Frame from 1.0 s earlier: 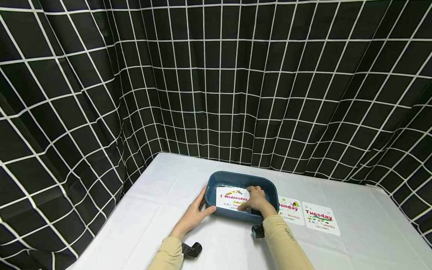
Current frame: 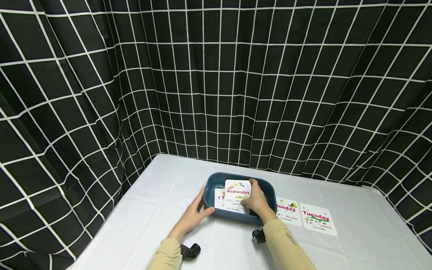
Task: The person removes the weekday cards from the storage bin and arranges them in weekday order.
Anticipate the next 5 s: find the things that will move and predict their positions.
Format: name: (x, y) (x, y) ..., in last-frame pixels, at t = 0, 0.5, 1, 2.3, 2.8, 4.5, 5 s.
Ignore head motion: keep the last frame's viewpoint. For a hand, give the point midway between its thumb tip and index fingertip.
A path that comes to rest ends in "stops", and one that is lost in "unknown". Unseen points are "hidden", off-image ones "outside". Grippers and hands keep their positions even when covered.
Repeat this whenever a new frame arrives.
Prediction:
Wednesday card: (238, 195) (240, 190) (244, 188) (276, 195) (294, 198) hidden hidden
right hand: (252, 191) (256, 185) (261, 183) (296, 191) (316, 197) unknown

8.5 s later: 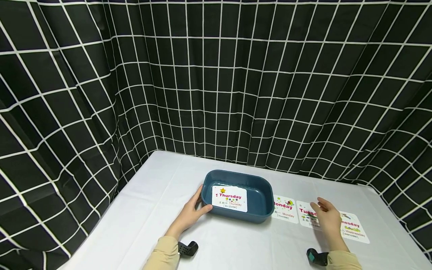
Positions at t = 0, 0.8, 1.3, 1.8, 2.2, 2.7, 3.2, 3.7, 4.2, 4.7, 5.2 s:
right hand: (323, 201) (292, 187) (281, 183) (269, 182) (261, 181) (255, 181) (250, 184) (247, 189) (246, 193) (245, 195) (245, 197)

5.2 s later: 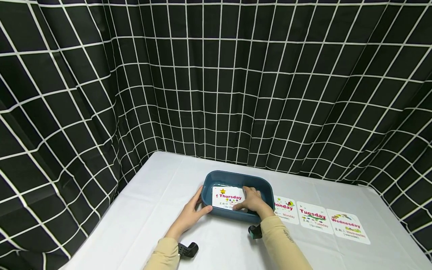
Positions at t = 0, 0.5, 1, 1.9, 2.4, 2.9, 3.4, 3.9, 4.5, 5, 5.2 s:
Thursday card: (229, 199) (229, 199) (230, 199) (235, 195) (237, 191) (243, 190) (261, 194) (280, 201) (290, 213) (291, 226) (288, 232)
right hand: (245, 198) (244, 199) (245, 200) (249, 191) (253, 185) (261, 184) (281, 189) (303, 199) (311, 209) (310, 219) (307, 224)

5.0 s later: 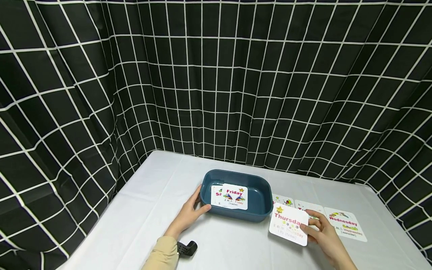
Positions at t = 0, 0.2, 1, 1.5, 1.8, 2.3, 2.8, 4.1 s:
Thursday card: (289, 224) (286, 230) (285, 237) stops
right hand: (308, 218) (305, 222) (302, 231) (301, 231) (301, 232) (300, 232) (300, 232) (285, 200)

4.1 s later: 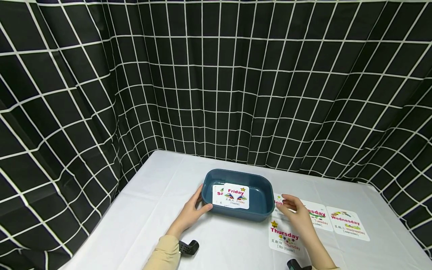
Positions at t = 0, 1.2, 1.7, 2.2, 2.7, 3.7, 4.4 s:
right hand: (286, 199) (262, 186) (257, 185) (254, 184) (253, 187) (250, 194) (252, 196)

